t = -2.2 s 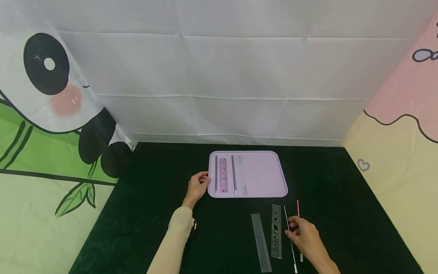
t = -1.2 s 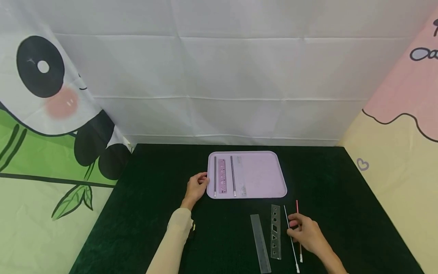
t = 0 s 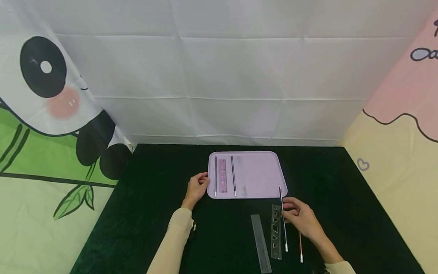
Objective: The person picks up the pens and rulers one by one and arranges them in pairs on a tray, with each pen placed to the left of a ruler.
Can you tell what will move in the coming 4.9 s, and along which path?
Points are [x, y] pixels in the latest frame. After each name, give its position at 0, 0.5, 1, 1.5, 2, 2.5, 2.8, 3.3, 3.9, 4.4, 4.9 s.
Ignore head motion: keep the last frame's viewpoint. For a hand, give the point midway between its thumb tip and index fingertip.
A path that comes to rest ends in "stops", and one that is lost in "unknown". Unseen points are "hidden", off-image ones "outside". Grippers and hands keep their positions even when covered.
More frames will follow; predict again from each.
dark blue striped pencil: [283, 218] [278, 210] [274, 202] [271, 195] [267, 189] [265, 186] [265, 182] [261, 177] [259, 173] [258, 172] [255, 173]
right hand: [276, 205] [271, 197] [268, 191] [266, 184] [262, 181] [260, 178] [259, 174] [256, 169] [253, 165] [252, 165] [248, 167]

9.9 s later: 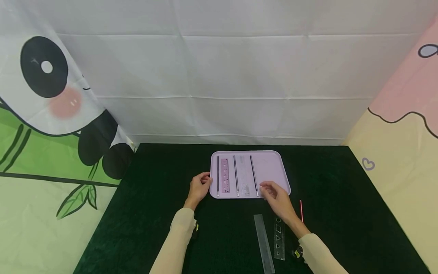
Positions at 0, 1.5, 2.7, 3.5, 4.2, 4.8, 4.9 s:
plain clear ruler: [264, 243] [264, 243] [263, 242] [262, 243] [263, 241] [264, 232] [264, 232]
right hand: [255, 187] [256, 214] [255, 231] [252, 232] [254, 230] [257, 222] [257, 221]

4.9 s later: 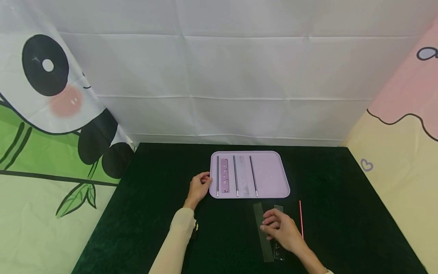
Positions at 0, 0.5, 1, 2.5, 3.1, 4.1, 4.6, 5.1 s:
plain clear ruler: [263, 232] [263, 225] [263, 218] [263, 195] [263, 187] [264, 178] stops
right hand: [256, 221] [256, 215] [258, 209] [259, 188] [260, 180] [260, 171] [260, 167] [259, 168]

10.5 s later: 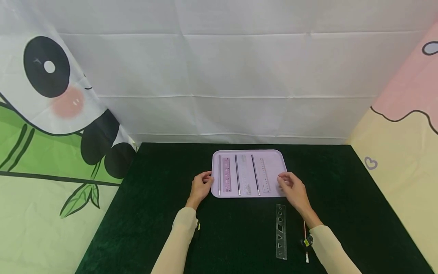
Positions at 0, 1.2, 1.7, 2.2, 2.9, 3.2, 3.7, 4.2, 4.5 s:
red pencil with white eraser: [305, 230] [305, 230] [305, 230] [305, 230] [304, 230] [305, 230] [306, 227] [302, 218] [300, 211]
right hand: [272, 177] [285, 200] [290, 210] [294, 218] [296, 221] [297, 220] [297, 217] [294, 209] [292, 202]

